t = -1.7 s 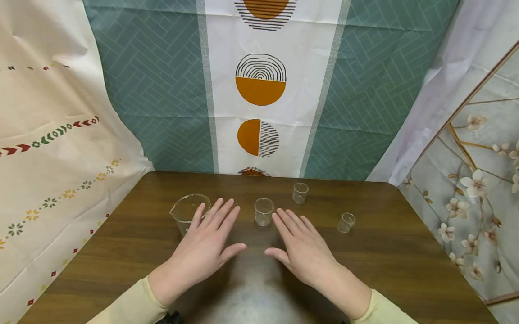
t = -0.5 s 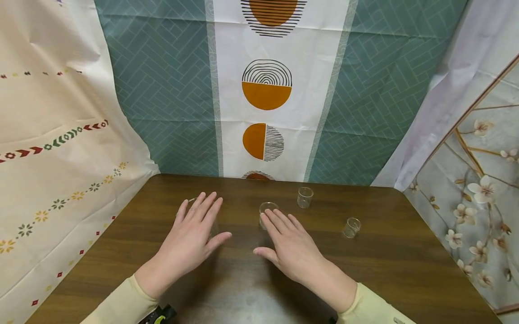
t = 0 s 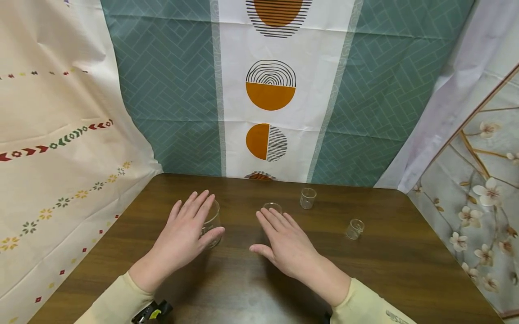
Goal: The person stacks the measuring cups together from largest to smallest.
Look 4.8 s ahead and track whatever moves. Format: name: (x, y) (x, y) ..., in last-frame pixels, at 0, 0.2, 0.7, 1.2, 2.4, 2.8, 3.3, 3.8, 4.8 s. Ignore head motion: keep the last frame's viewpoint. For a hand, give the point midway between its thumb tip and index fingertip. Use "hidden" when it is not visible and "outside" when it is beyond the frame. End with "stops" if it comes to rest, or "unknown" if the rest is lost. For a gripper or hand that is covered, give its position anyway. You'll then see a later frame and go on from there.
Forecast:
large glass beaker: (203, 222) (203, 222) (203, 222) (204, 223) (212, 226) (221, 229) (233, 233) (243, 235) (263, 239)
left hand: (215, 213) (212, 212) (206, 211) (202, 210) (210, 211) (218, 215) (229, 218) (240, 221) (261, 225)

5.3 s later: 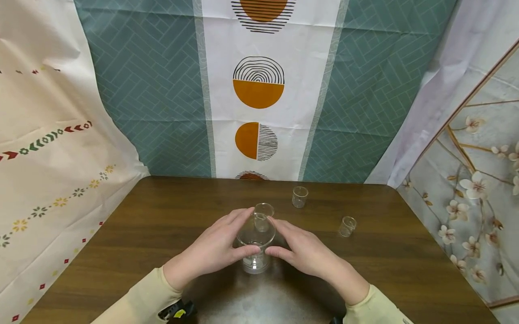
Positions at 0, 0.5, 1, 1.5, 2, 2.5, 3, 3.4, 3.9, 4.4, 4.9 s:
right hand: (264, 233) (263, 234) (263, 234) (264, 234) (272, 224) (273, 213) unknown

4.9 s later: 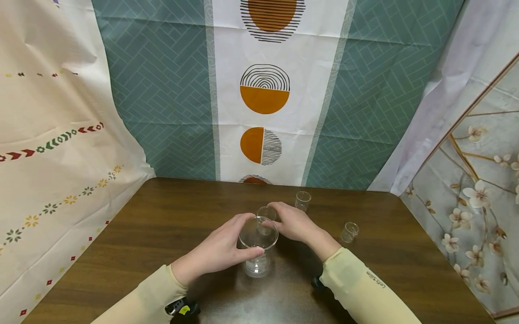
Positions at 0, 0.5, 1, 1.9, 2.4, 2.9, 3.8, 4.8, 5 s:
medium glass beaker: (266, 221) (267, 220) (270, 220) (279, 218) (282, 217) (287, 216) (289, 211) (279, 209) (274, 211)
right hand: (263, 215) (265, 215) (268, 214) (277, 213) (281, 212) (285, 212) (287, 208) (278, 206) (273, 208)

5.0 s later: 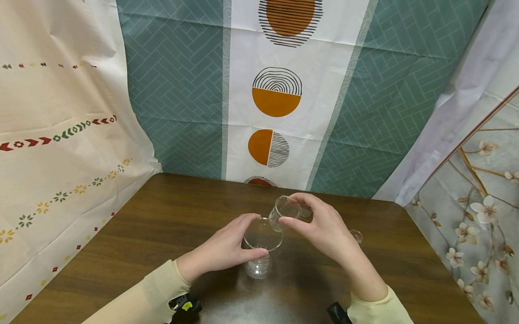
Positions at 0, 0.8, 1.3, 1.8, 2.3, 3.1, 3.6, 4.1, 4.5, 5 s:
medium glass beaker: (284, 213) (272, 223) (269, 228) (268, 231) (266, 234) (265, 237) (264, 238) (262, 239) (261, 242) (260, 247)
right hand: (282, 210) (269, 219) (266, 224) (264, 227) (262, 230) (261, 232) (261, 234) (260, 235) (259, 237) (259, 239)

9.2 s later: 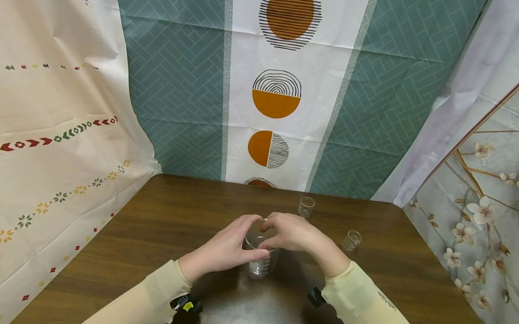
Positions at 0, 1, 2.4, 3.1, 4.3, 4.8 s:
right hand: (258, 242) (262, 233) (272, 223) (277, 211) (286, 199) (290, 198)

